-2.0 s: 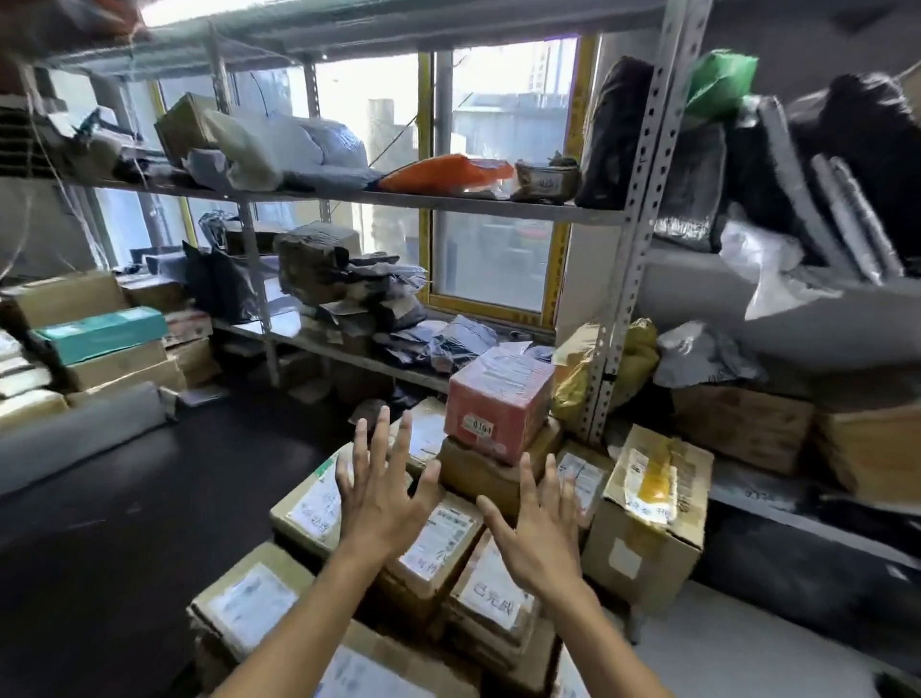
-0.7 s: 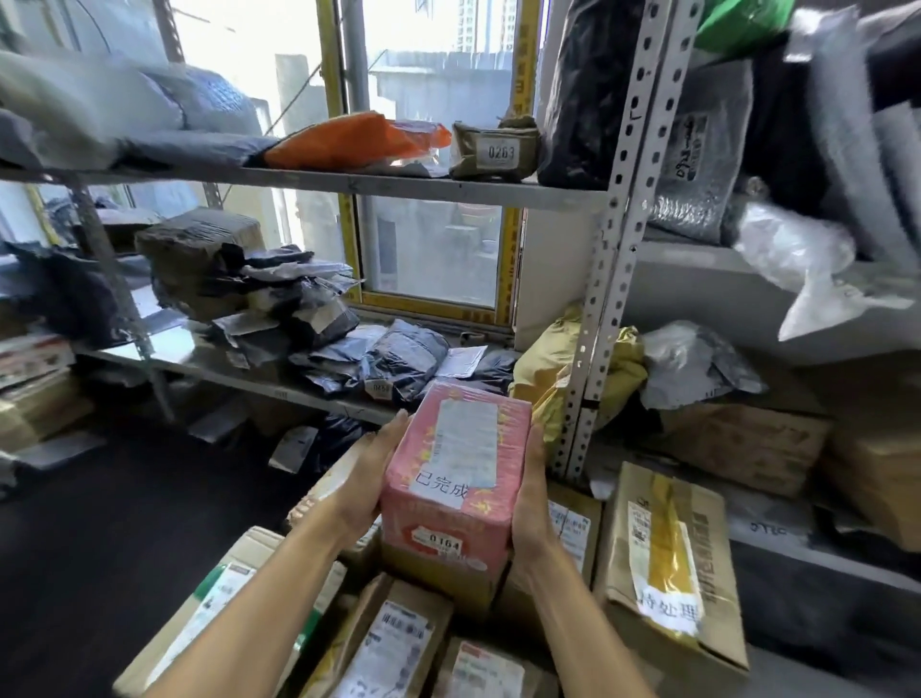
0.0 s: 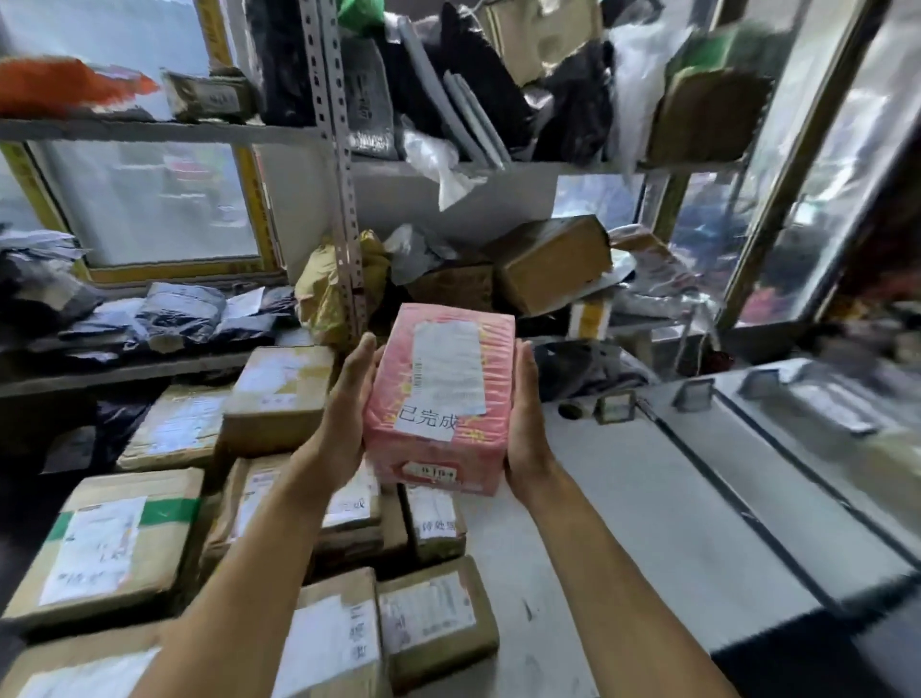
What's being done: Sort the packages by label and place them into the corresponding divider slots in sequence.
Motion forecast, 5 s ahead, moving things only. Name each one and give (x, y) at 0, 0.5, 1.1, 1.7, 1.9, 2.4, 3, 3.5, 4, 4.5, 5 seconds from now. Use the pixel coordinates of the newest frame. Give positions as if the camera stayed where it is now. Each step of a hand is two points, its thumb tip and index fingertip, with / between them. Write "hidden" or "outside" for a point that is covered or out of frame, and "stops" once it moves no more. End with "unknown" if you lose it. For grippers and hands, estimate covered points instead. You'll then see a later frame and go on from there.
pink box with white label: (442, 393) (907, 483) outside outside outside outside outside outside outside hidden hidden
left hand: (378, 338)/(426, 346) (860, 412)/(878, 430) outside outside outside (887, 343)/(899, 352) (913, 351)/(865, 375) (888, 374)/(868, 381) (897, 347)/(843, 342) (915, 443)/(885, 417) outside
right hand: (512, 348)/(463, 348) outside/(887, 427) outside outside outside outside/(907, 339) (897, 358)/(861, 373) outside/(869, 367) (908, 344)/(891, 316) (898, 441)/(847, 369) outside/(789, 553)

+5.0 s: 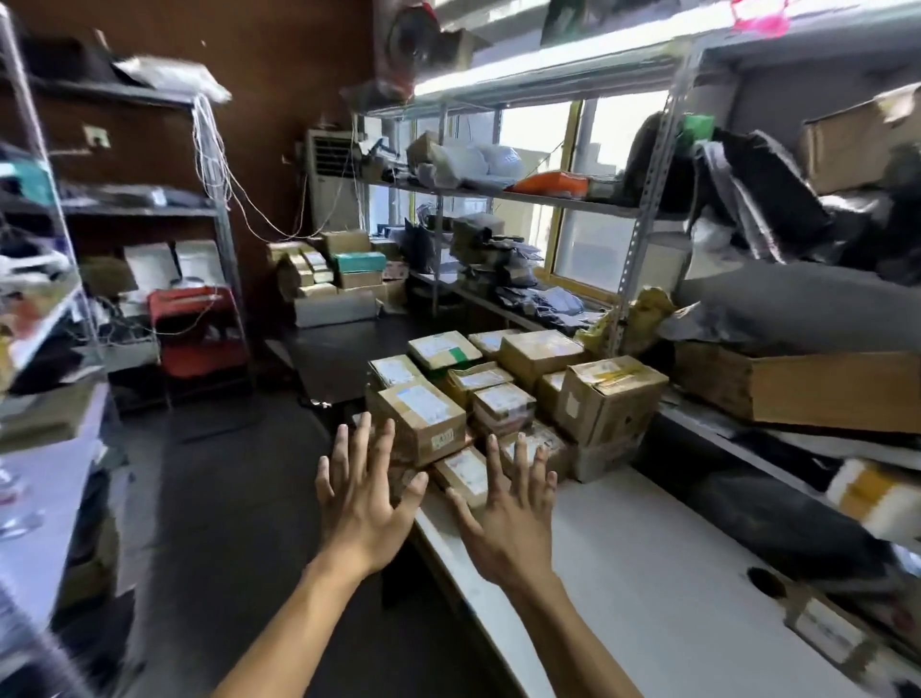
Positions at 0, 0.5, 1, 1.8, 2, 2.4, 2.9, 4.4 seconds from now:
cardboard box with yellow tape: (541, 355) (541, 355) (541, 355) (541, 355) (541, 355) (536, 357) (537, 365) (477, 402)
left hand: (420, 474)/(387, 415) (416, 373)/(394, 339) (414, 340)/(399, 317) (422, 303)/(427, 296) (447, 306)/(454, 301) (508, 311)/(516, 317) (531, 314)/(538, 334) (469, 333)/(456, 345)
right hand: (452, 485)/(492, 432) (434, 389)/(470, 361) (428, 353)/(460, 338) (447, 322)/(474, 315) (480, 327)/(507, 324) (548, 335)/(569, 346) (558, 319)/(566, 338) (423, 324)/(493, 361)

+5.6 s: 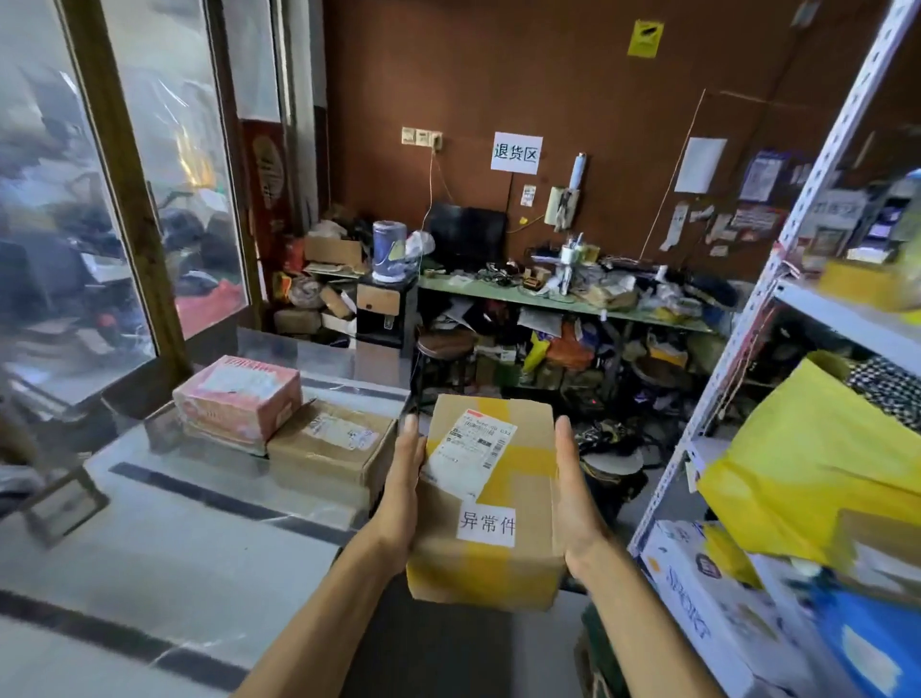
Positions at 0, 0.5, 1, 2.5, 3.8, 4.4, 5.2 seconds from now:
cardboard box with yellow tape: (486, 498) (481, 389) (481, 341) (327, 317) (342, 300) hidden hidden
left hand: (423, 422)/(462, 443) (442, 333)/(465, 346) (442, 310)/(465, 317) (286, 317)/(294, 322) (317, 302)/(270, 319) (464, 605)/outside unknown
right hand: (555, 422)/(526, 421) (534, 336)/(509, 345) (499, 294)/(480, 307) (316, 297)/(298, 326) (297, 334)/(253, 323) (428, 518)/(279, 587) unknown

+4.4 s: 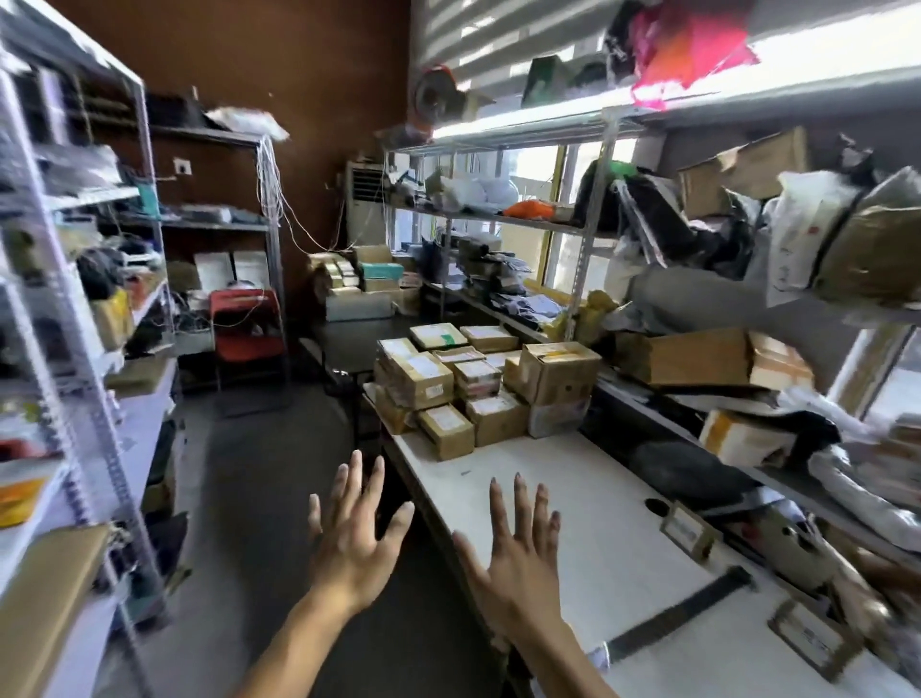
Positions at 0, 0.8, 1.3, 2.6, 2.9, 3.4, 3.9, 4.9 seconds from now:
worn tape-wrapped brown box: (488, 337) (488, 337) (488, 337) (488, 337) (482, 336) (478, 322) (468, 289) (432, 373)
left hand: (405, 503)/(377, 451) (375, 360)/(363, 339) (373, 343)/(364, 327) (461, 296)/(465, 303) (484, 319)/(487, 330) (484, 299)/(488, 316) (473, 270)/(485, 284) (460, 332)/(463, 361)
right hand: (464, 530)/(499, 470) (423, 378)/(451, 362) (407, 352)/(432, 339) (493, 321)/(506, 330) (493, 327)/(506, 341) (492, 317)/(500, 329) (482, 279)/(500, 290) (437, 353)/(475, 376)

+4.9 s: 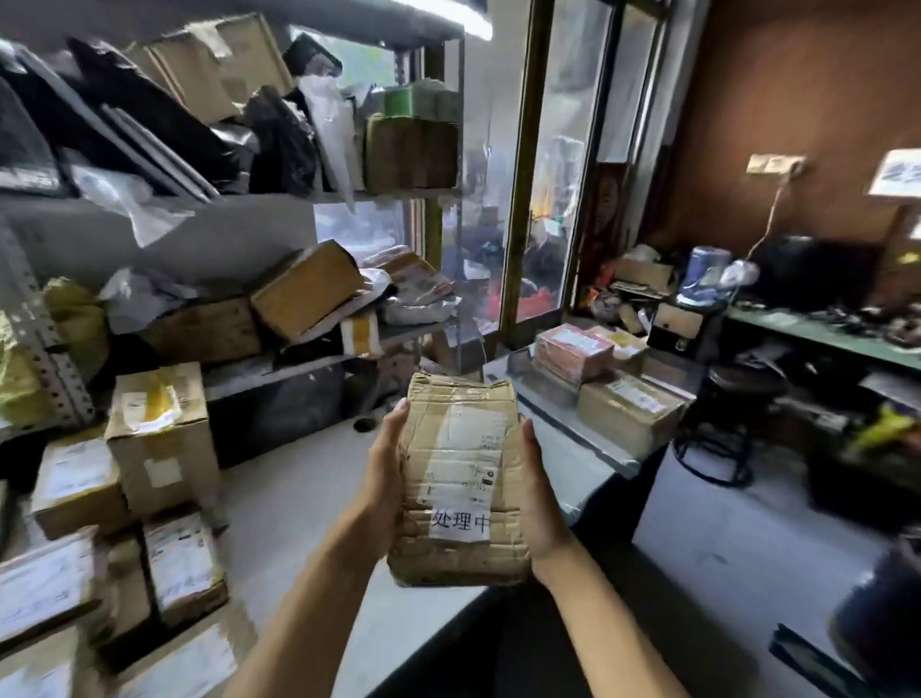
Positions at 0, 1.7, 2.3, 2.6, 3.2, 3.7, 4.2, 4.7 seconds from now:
worn tape-wrapped brown box: (460, 479) (543, 364) (534, 394) (532, 397) stops
left hand: (407, 400)/(455, 420) (514, 341)/(531, 353) (517, 359)/(504, 382) (517, 365)/(503, 386) (432, 372)/(385, 363) (270, 695)/outside outside outside
right hand: (511, 419)/(489, 410) (545, 322)/(532, 342) (527, 366)/(524, 370) (526, 375)/(522, 371) (440, 370)/(425, 340) (314, 596)/(242, 528) outside outside

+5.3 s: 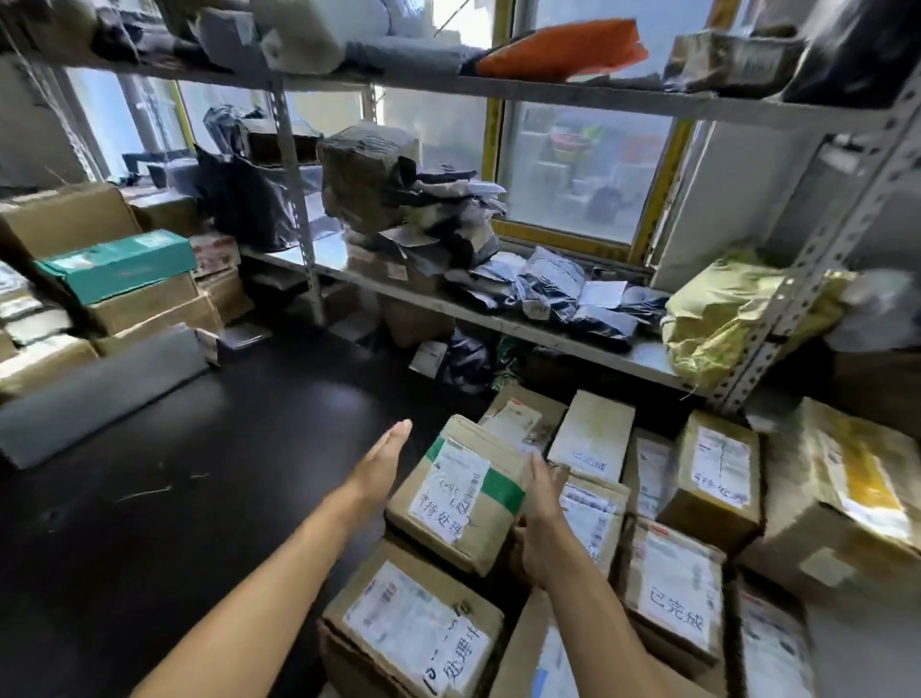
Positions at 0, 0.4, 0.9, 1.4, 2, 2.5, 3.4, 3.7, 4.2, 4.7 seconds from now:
cardboard box with green tape: (460, 492) (454, 487) (491, 450) outside hidden outside outside outside outside hidden
left hand: (409, 422)/(406, 423) (436, 416)/(465, 461) (463, 381)/(498, 418) (791, 634)/outside outside outside outside outside outside outside
right hand: (534, 455)/(502, 459) (513, 443)/(473, 462) (590, 434)/(543, 439) outside unknown

